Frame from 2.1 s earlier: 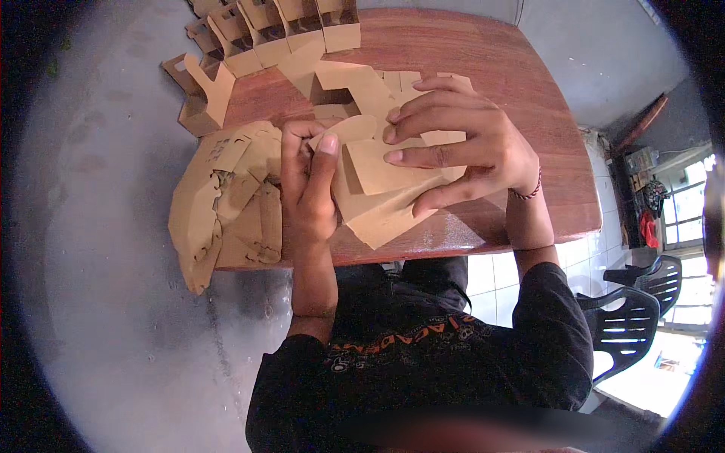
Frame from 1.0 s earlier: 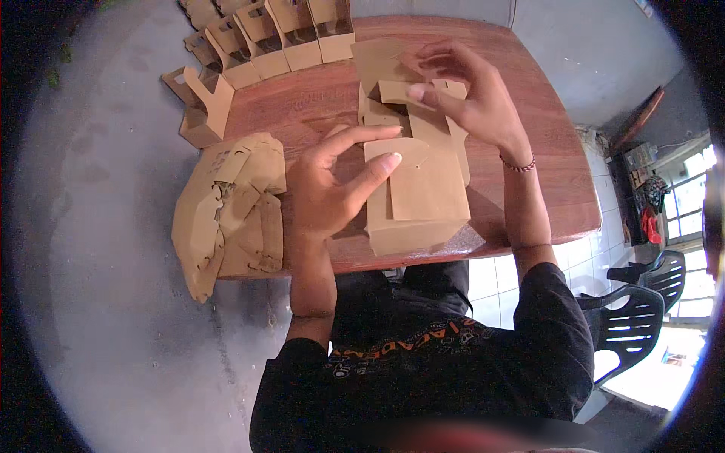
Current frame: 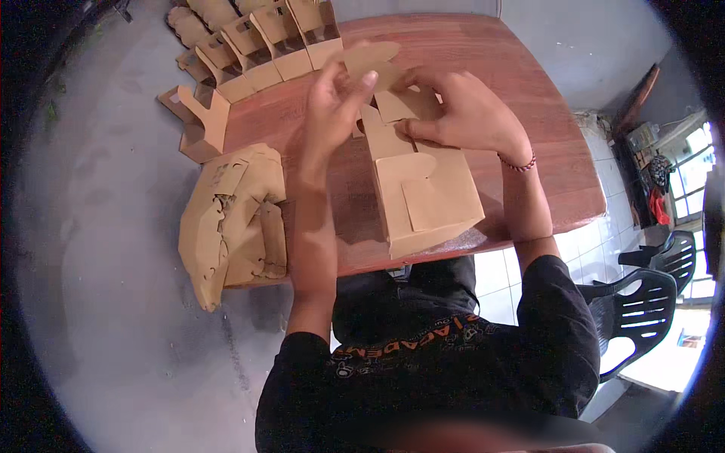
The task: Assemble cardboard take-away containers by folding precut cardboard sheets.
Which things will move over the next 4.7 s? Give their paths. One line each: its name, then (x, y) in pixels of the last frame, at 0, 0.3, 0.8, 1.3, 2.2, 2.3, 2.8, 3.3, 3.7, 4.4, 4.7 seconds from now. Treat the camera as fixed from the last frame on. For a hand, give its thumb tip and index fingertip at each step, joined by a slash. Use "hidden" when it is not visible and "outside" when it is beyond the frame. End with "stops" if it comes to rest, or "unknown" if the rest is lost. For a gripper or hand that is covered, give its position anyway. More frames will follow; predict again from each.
brown cardboard cup carrier: (413, 159) (427, 162) (421, 159) (419, 158) (420, 161) (419, 163) (412, 160) (403, 160) (392, 159) (410, 160) (410, 151)
left hand: (368, 73)/(357, 55) (378, 86)/(379, 72) (370, 85)/(369, 75) (367, 85)/(367, 85) (370, 92)/(376, 80) (377, 95)/(380, 83) (374, 98)/(374, 88) (333, 117)/(389, 100) (302, 174)/(362, 77) (370, 163)/(375, 87) (359, 134)/(358, 96)
right hand: (412, 122)/(409, 88) (423, 110)/(412, 82) (435, 88)/(412, 61) (438, 80)/(418, 62) (409, 100)/(392, 66) (405, 107)/(396, 72) (412, 95)/(395, 75) (420, 100)/(401, 80) (420, 155)/(402, 84) (416, 159)/(400, 106) (402, 105)/(410, 80)

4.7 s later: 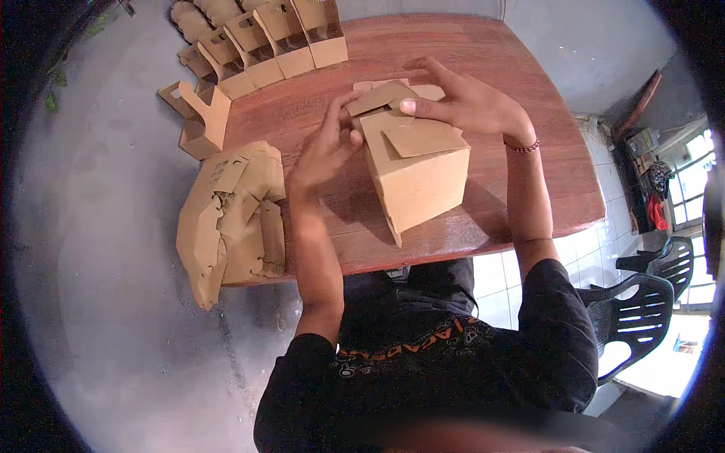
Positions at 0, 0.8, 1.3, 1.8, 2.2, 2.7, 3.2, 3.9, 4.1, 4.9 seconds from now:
brown cardboard cup carrier: (410, 153) (371, 103) (361, 95) (348, 86) (329, 79) (364, 123) (365, 131) stops
left hand: (359, 135)/(358, 96) (359, 117)/(318, 58) (332, 103)/(291, 56) (355, 107)/(287, 42) (366, 126)/(336, 66) (374, 179)/(397, 156) (377, 192)/(338, 149) (296, 112)/(308, 104) (281, 121)/(299, 109) (311, 105)/(320, 103)
right hand: (403, 107)/(411, 81) (402, 125)/(395, 24) (396, 121)/(376, 42) (401, 106)/(399, 5) (397, 100)/(381, 70) (415, 170)/(402, 122) (406, 176)/(419, 159) (400, 180)/(398, 160) (399, 179)/(388, 151) (400, 180)/(388, 148)

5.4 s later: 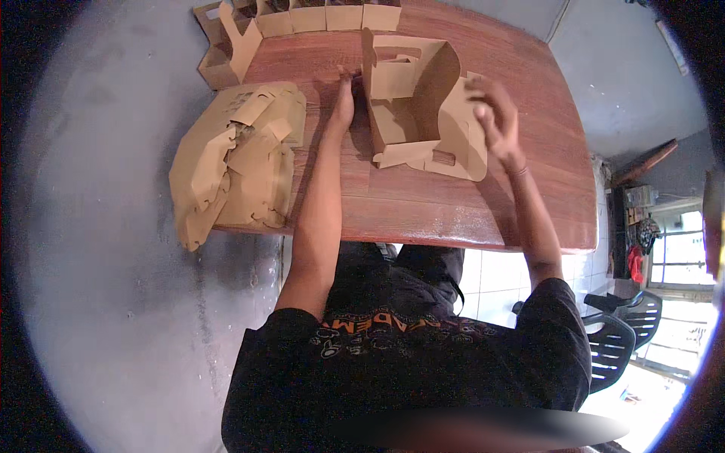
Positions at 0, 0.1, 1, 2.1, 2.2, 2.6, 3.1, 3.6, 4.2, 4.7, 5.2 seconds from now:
brown cardboard cup carrier: (406, 102) (406, 102) (389, 69) (369, 57) (370, 56) (372, 58) (367, 58) (341, 44) (297, 31) (273, 39) (262, 40)
left hand: (344, 69)/(357, 66) (338, 70)/(356, 66) (337, 61)/(334, 48) (376, 101)/(336, 61) (376, 99)/(335, 60) (372, 97)/(332, 58) (362, 74)/(309, 63) (329, 71)/(333, 69) (324, 75)/(298, 77) (315, 75)/(295, 81) (311, 77)/(299, 83)
right hand: (469, 110)/(474, 80) (465, 75)/(467, 49) (406, 14)/outside (396, 36)/(382, 21) (393, 37)/(380, 19) (396, 41)/(379, 28) (403, 60)/(398, 54) (361, 77)/(363, 43) (313, 64)/(317, 48) (290, 68)/(298, 54) (276, 79)/(271, 61)

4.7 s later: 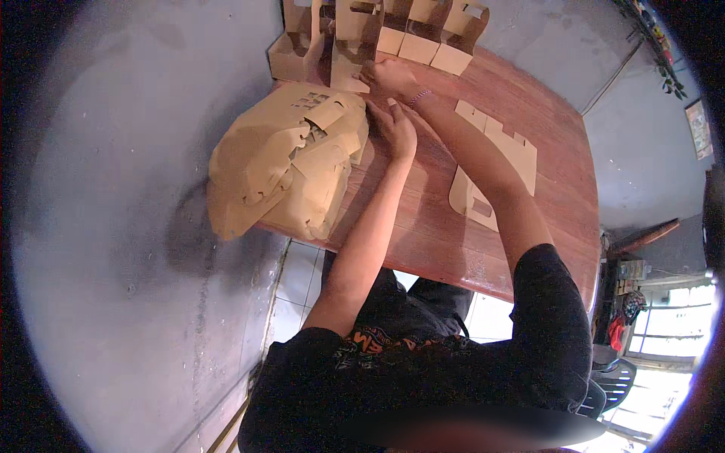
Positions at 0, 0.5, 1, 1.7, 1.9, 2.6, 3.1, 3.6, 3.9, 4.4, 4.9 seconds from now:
brown cardboard cup carrier: (353, 45) (343, 43) (347, 43) (343, 44) (331, 47) (338, 45) stops
precut cardboard carrier sheet: (498, 159) (498, 159) (498, 159) (498, 159) (498, 159) (498, 159) (498, 159) (496, 171) (507, 174) (514, 164) (523, 161)
left hand: (390, 97)/(366, 96) (387, 98)/(369, 99) (397, 95)/(376, 95) (394, 95)/(376, 91) (385, 98)/(367, 96) (391, 97)/(372, 95) (429, 110)/(407, 100) (463, 169)/(447, 127) (453, 167)/(447, 130) (470, 162)/(457, 130) (472, 153)/(455, 119)
right hand: (362, 80)/(371, 69) (346, 86)/(344, 67) (358, 73)/(372, 44) (349, 78)/(370, 46) (343, 81)/(356, 50) (347, 80)/(367, 49) (426, 92)/(429, 81) (523, 170)/(531, 173) (531, 167)/(537, 164) (541, 165)/(544, 156) (550, 170)/(553, 156)

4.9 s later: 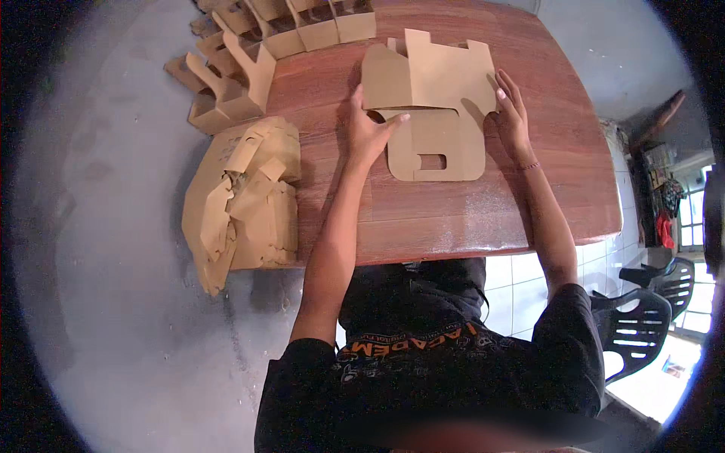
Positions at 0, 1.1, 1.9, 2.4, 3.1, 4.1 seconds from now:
precut cardboard carrier sheet: (431, 104) (433, 103) (449, 100) (478, 76) (403, 83) (387, 70)
left hand: (405, 113)/(373, 88) (366, 102)/(375, 113) (324, 99)/(343, 94) (400, 115)/(339, 76) (412, 127)/(336, 76) (381, 117)/(326, 78)
right hand: (496, 90)/(498, 72) (476, 120)/(480, 76) (485, 96)/(486, 89) (502, 63)/(509, 59) (376, 108)/(367, 66) (420, 87)/(405, 35)

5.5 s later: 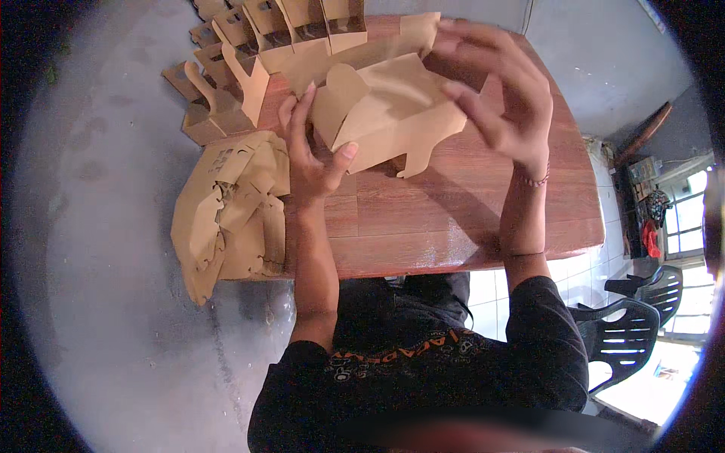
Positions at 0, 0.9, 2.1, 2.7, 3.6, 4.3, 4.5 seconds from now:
precut cardboard carrier sheet: (379, 102) (387, 112) (381, 126) (387, 123) (373, 129) (372, 136) (385, 143)
left hand: (355, 145)/(307, 89) (349, 148)/(318, 93) (366, 110)/(360, 107) (360, 103)/(358, 100) (320, 131)/(319, 108) (313, 122)/(308, 118) (374, 160)/(341, 111)
right hand: (446, 93)/(443, 69) (441, 105)/(446, 75) (414, 97)/(413, 83) (412, 166)/(403, 121) (414, 158)/(409, 118) (415, 170)/(407, 128) (433, 152)/(426, 115)

